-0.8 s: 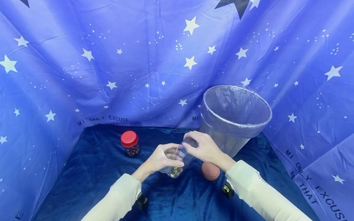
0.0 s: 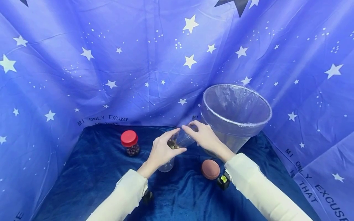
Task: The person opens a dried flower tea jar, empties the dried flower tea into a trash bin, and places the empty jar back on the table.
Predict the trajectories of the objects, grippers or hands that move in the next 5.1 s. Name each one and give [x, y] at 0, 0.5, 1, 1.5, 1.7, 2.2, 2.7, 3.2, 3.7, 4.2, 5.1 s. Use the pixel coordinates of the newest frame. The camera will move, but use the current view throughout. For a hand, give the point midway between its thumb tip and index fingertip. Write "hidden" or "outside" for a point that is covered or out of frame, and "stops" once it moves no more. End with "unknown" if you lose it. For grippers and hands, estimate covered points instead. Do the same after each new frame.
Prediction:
small clear jar lid: [191, 131] [190, 131] [192, 132] [194, 138] [193, 134] [190, 134] [194, 132] [191, 134] [191, 133] [194, 140] [194, 135]
right hand: [190, 126] [186, 132] [189, 126] [192, 132] [189, 130] [189, 133] [190, 126] [187, 132] [190, 124] [193, 135] [190, 130]

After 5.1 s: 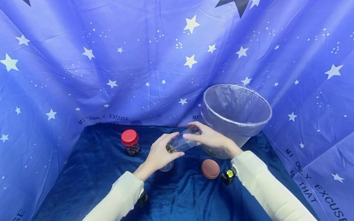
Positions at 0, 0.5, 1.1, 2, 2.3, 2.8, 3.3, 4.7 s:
clear plastic jar of dried flower tea: [180, 142] [182, 144] [179, 142] [175, 140] [174, 138] [171, 137] [170, 137] [173, 140]
small clear jar lid: [194, 134] [195, 140] [193, 136] [189, 133] [190, 129] [194, 128] [193, 134] [192, 148]
left hand: [186, 143] [187, 145] [184, 143] [180, 142] [178, 140] [175, 138] [175, 138] [177, 140]
right hand: [190, 130] [197, 134] [191, 133] [189, 136] [191, 131] [195, 127] [195, 132] [194, 146]

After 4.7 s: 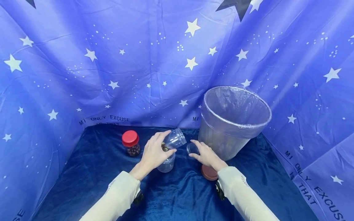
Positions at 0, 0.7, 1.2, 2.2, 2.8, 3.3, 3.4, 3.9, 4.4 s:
small clear jar lid: [192, 149] [191, 156] [191, 158] [190, 161] stops
right hand: [194, 148] [193, 156] [194, 158] [192, 161] [191, 163] [191, 163] [191, 163] [190, 163] [192, 155]

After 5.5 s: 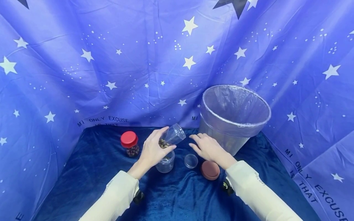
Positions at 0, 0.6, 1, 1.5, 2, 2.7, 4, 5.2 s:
clear plastic jar of dried flower tea: [172, 136] [172, 133] [171, 132] [171, 130] [171, 130] [172, 131] [173, 130] [174, 122]
left hand: [177, 137] [176, 133] [174, 132] [175, 131] [175, 130] [176, 131] [178, 129] [175, 125]
right hand: [194, 141] [196, 128] [201, 113] [212, 104] [233, 100] [260, 101] [276, 117] [275, 115]

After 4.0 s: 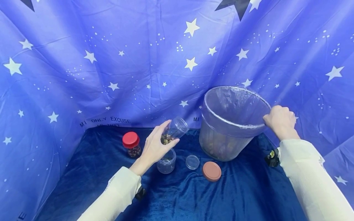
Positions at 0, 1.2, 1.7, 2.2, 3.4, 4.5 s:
clear plastic jar of dried flower tea: [175, 131] [176, 123] [180, 115] [189, 110] [203, 104] [209, 101]
left hand: [179, 130] [177, 126] [178, 118] [187, 112] [201, 104] [207, 100]

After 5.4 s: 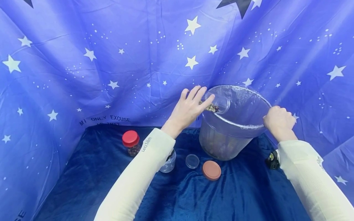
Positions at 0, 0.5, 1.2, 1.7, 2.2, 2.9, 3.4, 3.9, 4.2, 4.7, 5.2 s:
left hand: [212, 99] [214, 101] [205, 101] [210, 98] [217, 99] [211, 100] [206, 102] [206, 100] [207, 97] [209, 95] [216, 93]

